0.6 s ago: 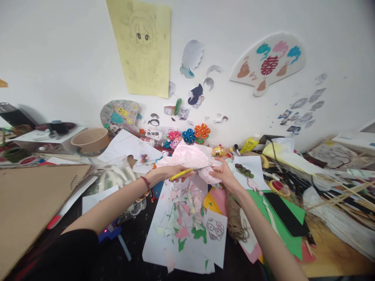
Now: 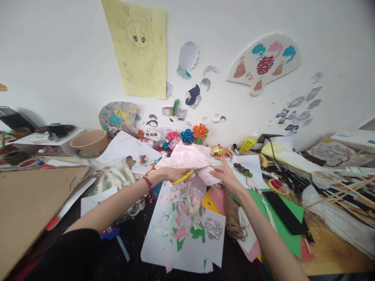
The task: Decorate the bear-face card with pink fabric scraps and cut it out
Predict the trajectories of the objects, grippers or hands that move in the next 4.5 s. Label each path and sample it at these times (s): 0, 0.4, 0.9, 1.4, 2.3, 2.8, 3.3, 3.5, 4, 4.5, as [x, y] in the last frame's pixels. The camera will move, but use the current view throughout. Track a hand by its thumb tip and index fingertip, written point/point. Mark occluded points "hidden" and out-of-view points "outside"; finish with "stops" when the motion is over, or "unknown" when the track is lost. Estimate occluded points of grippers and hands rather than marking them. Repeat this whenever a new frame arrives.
yellow-handled scissors: [190, 173] [190, 172] [192, 174] [192, 173] [195, 171] [196, 173] [197, 165] [197, 164] [199, 163] [202, 153]
large pink dotted fabric: [189, 158] [190, 158] [191, 158] [190, 158] [192, 158] [193, 158] [194, 154] [194, 154] [194, 155] [196, 162]
left hand: [196, 182]/[188, 180] [195, 177]/[187, 180] [196, 182]/[188, 181] [194, 179]/[188, 181] [198, 175]/[188, 176] [201, 176]/[188, 176] [202, 171]/[195, 170] [201, 170]/[194, 172] [205, 167]/[195, 173] [209, 157]/[199, 159]
right hand: [211, 172]/[215, 159] [213, 173]/[217, 160] [214, 173]/[218, 161] [214, 174]/[220, 164] [216, 173]/[224, 166] [216, 175]/[224, 168] [218, 166]/[226, 161] [216, 163]/[225, 158] [219, 165]/[228, 161] [221, 150]/[230, 145]

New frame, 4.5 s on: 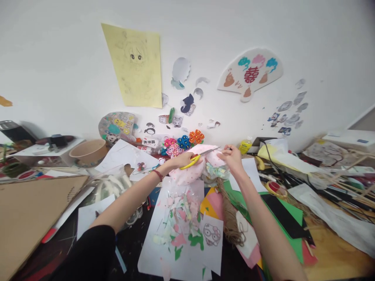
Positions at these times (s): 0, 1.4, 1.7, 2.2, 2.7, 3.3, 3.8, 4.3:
yellow-handled scissors: [197, 158] [203, 155] [203, 154] [204, 151] [180, 154] [128, 201] [126, 187] [125, 187]
large pink dotted fabric: [192, 167] [197, 167] [200, 168] [203, 168] [200, 167] [197, 166] stops
small pink dotted fabric piece: hidden hidden hidden hidden hidden [220, 174] [251, 265] outside
left hand: [204, 162]/[195, 164] [210, 158]/[201, 163] [211, 155]/[203, 162] [215, 154]/[205, 157] [182, 153]/[181, 146] [132, 195]/[123, 194] [130, 182]/[126, 177] [130, 181]/[128, 175]
right hand: [216, 154]/[224, 149] [219, 150]/[226, 145] [219, 151]/[225, 146] [208, 170]/[208, 168] unknown

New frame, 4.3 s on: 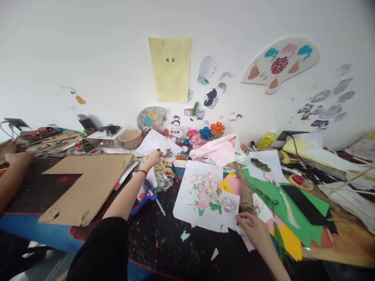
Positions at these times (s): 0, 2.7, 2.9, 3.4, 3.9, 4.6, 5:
small pink dotted fabric piece: [246, 237] [256, 247] [256, 248] [253, 258] [246, 260] [254, 267] [251, 262]
bear-face card: [229, 206] [240, 212] [241, 213] [238, 218] [235, 218] [242, 222] [241, 221]
left hand: [164, 159]/[162, 155] [189, 164]/[188, 160] [196, 164]/[194, 162] [195, 187]/[192, 193] [188, 233]/[187, 234] [215, 250]/[215, 249] [215, 248]/[217, 250]
right hand: [238, 216]/[239, 220] [249, 223]/[248, 226] [249, 222]/[249, 225] [246, 231]/[246, 233] [242, 233]/[242, 234] [251, 238]/[250, 240] [249, 235]/[249, 237]

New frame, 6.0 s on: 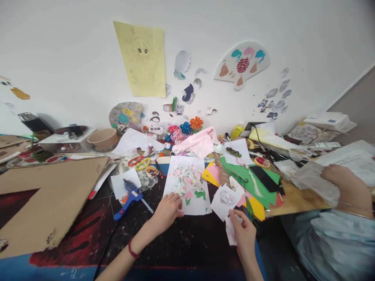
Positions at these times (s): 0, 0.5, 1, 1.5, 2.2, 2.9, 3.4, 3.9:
small pink dotted fabric piece: [231, 231] [232, 230] [233, 229] [243, 231] [244, 230] [233, 226] [209, 166] [197, 160]
bear-face card: [225, 201] [226, 200] [228, 199] [247, 199] [248, 200] [231, 196] [192, 151] [183, 152]
left hand: [182, 213]/[181, 209] [182, 212]/[180, 212] [179, 172]/[182, 162] [193, 192]/[196, 192] [221, 198]/[216, 190] [189, 172]/[191, 171] [192, 153]/[192, 153] [182, 152]/[182, 151]
right hand: [229, 211]/[230, 213] [231, 211]/[232, 213] [233, 210]/[234, 211] [250, 211]/[251, 213] [251, 212]/[251, 214] [236, 207]/[237, 208] [210, 157]/[207, 156] [196, 162]/[199, 152]

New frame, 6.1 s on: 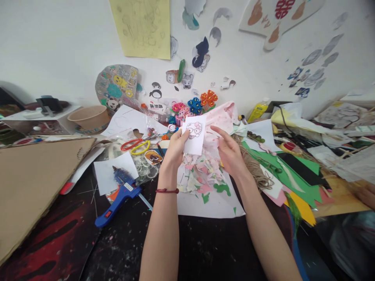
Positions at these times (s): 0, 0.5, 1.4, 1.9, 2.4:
small pink dotted fabric piece: [211, 143] [210, 147] [211, 145] [220, 143] [217, 139]
bear-face card: [194, 134] [195, 129] [189, 125] [207, 138] [198, 135]
left hand: [193, 128]/[193, 130] [192, 124]/[192, 120] [185, 123]/[185, 123] [202, 134]/[199, 141] [192, 135]/[191, 138]
right hand: [223, 137]/[214, 126] [209, 146]/[206, 146] [221, 137]/[221, 147] [226, 135]/[225, 143] [226, 134]/[227, 138]

